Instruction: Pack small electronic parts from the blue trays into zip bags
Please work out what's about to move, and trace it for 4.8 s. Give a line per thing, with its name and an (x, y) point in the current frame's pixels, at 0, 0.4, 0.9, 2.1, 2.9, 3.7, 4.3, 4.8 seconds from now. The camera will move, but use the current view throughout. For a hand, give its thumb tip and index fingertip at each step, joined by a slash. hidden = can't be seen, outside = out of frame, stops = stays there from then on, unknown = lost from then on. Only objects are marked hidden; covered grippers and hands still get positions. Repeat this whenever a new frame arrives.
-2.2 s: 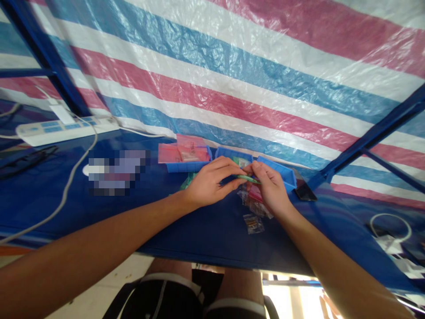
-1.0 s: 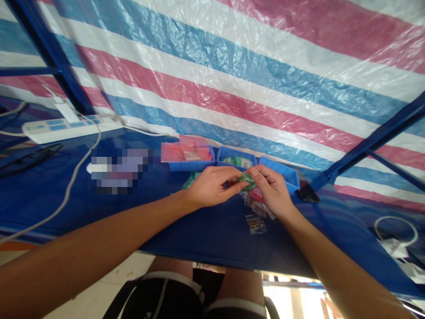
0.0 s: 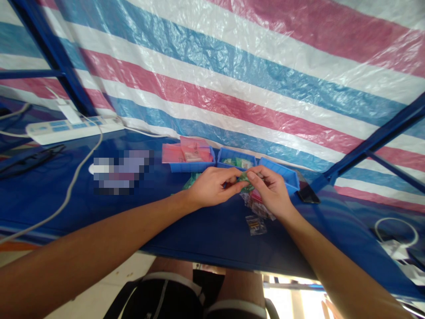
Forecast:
small green zip bag: (245, 181) (243, 182) (241, 186) (245, 176) (243, 168) (240, 182) (241, 175) (241, 170)
left hand: (247, 186)/(241, 185) (246, 188)/(238, 187) (243, 193)/(234, 192) (243, 185)/(248, 172) (239, 173)/(237, 169) (237, 189)/(240, 188) (241, 189)/(247, 169) (239, 176)/(243, 171)
right hand: (248, 174)/(247, 179) (245, 177)/(245, 182) (241, 181)/(240, 187) (251, 171)/(247, 165) (249, 172)/(247, 182) (238, 186)/(240, 196) (245, 173)/(246, 191) (259, 162)/(253, 178)

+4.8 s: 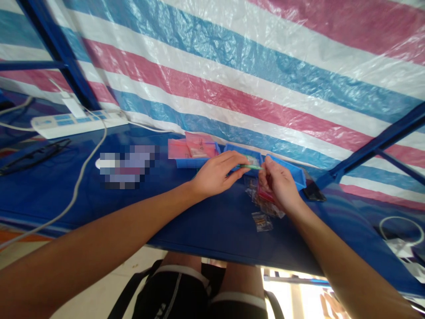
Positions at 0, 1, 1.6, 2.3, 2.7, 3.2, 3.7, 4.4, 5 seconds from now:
small green zip bag: (250, 167) (251, 168) (252, 167) (275, 150) (302, 145) (286, 141) (250, 157) (256, 156) (256, 156)
small clear zip bag of parts: (262, 222) (262, 222) (262, 222) (262, 222) (262, 222) (266, 222) (266, 220) (252, 168) (255, 171)
left hand: (247, 172)/(251, 167) (246, 173)/(251, 165) (252, 183)/(256, 158) (244, 168)/(248, 151) (248, 198)/(260, 188) (260, 230)/(271, 224) (259, 232)/(266, 222) (245, 174)/(255, 152) (249, 175)/(257, 169)
right hand: (268, 158)/(261, 175) (263, 159)/(255, 167) (260, 165)/(258, 155) (282, 152)/(282, 157) (310, 147)/(306, 143) (292, 153)/(286, 141) (252, 174)/(248, 160) (270, 167)/(259, 159) (261, 168)/(257, 167)

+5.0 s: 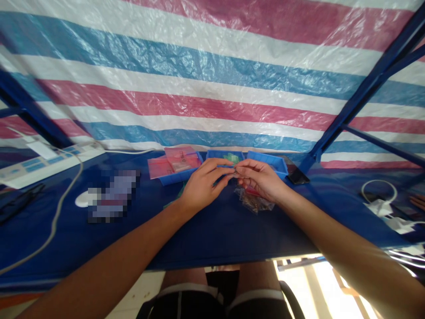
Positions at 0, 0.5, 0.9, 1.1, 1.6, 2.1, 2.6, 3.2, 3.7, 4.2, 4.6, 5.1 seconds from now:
small clear zip bag of parts: (236, 173) (232, 171) (235, 174) (233, 171) (235, 170) (233, 174) (235, 175) (231, 173) (241, 157) (248, 150) (259, 145) (259, 162)
left hand: (230, 178)/(236, 172) (230, 178)/(232, 160) (231, 180)/(238, 173) (228, 174)/(231, 167) (232, 181)/(237, 167) (231, 177)/(233, 165) (232, 179)/(237, 176) (228, 176)/(230, 162) (234, 187)/(238, 182) (238, 205)/(243, 188) (237, 198)/(242, 190) (228, 189)/(240, 179)
right hand: (239, 170)/(237, 169) (236, 174)/(234, 168) (239, 169)/(236, 166) (241, 165)/(236, 168) (239, 171)/(236, 163) (236, 174)/(235, 172) (238, 169)/(236, 170) (234, 177)/(233, 170) (246, 161)/(243, 159) (257, 155)/(251, 152) (267, 151)/(257, 144) (270, 150)/(261, 145)

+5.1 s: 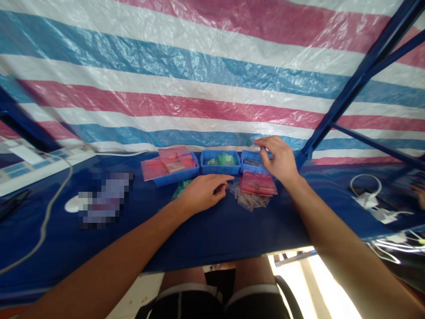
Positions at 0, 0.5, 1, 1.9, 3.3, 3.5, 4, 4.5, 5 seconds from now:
small clear zip bag of parts: (232, 188) (226, 176) (232, 171) (231, 175) (231, 168) (257, 156) hidden hidden hidden
left hand: (223, 189)/(234, 179) (220, 177)/(223, 161) (230, 185)/(235, 167) (228, 181)/(235, 170) (224, 179)/(226, 158) (222, 179)/(227, 165) (222, 181)/(224, 178) (221, 183)/(223, 180) (222, 182)/(226, 176)
right hand: (263, 149)/(253, 145) (245, 160)/(244, 163) (233, 171)/(230, 162) (235, 171)/(233, 166) (234, 168)/(235, 166) (257, 150)/(255, 149) (252, 165)/(249, 165) (253, 189)/(244, 188) (255, 172)/(254, 173)

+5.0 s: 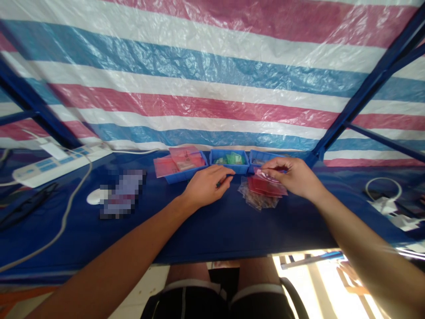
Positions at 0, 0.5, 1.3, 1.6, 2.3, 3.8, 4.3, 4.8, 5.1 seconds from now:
pink zip bag of parts: (269, 179) (232, 167) (238, 175) (242, 164) (233, 170) stops
left hand: (231, 180)/(235, 174) (233, 177)/(230, 157) (231, 170)/(230, 165) (229, 168)/(231, 164) (228, 170)/(230, 159) (227, 164)/(229, 163) (239, 180)/(236, 163) (225, 167)/(229, 162) (223, 164)/(224, 153)
right hand: (264, 171)/(263, 171) (236, 157)/(234, 155) (237, 172)/(236, 170) (244, 157)/(244, 157) (242, 162)/(239, 160) (238, 165)/(238, 160) (238, 167)/(233, 169) (240, 161)/(244, 153) (236, 168)/(237, 166)

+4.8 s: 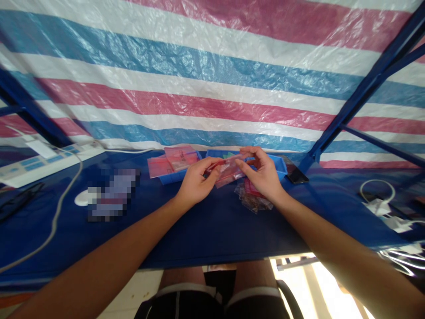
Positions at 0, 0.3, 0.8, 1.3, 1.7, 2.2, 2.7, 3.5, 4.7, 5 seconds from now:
pink zip bag of parts: (228, 170) (225, 172) (229, 176) (228, 181) (229, 181) (228, 179) (227, 179) (225, 165) (223, 173) (223, 168)
left hand: (221, 168)/(225, 163) (219, 165)/(220, 153) (230, 178)/(233, 175) (227, 176)/(230, 174) (227, 175)/(231, 173) (226, 173)/(229, 171) (225, 173)/(229, 171) (230, 178)/(230, 160) (227, 169)/(222, 168) (227, 171)/(224, 157)
right hand: (237, 162)/(241, 153) (232, 169)/(234, 167) (233, 170)/(232, 166) (231, 171)/(231, 166) (232, 169)/(230, 168) (231, 170)/(227, 169) (230, 172)/(225, 171) (236, 165)/(235, 151) (236, 165)/(233, 169) (239, 161)/(239, 166)

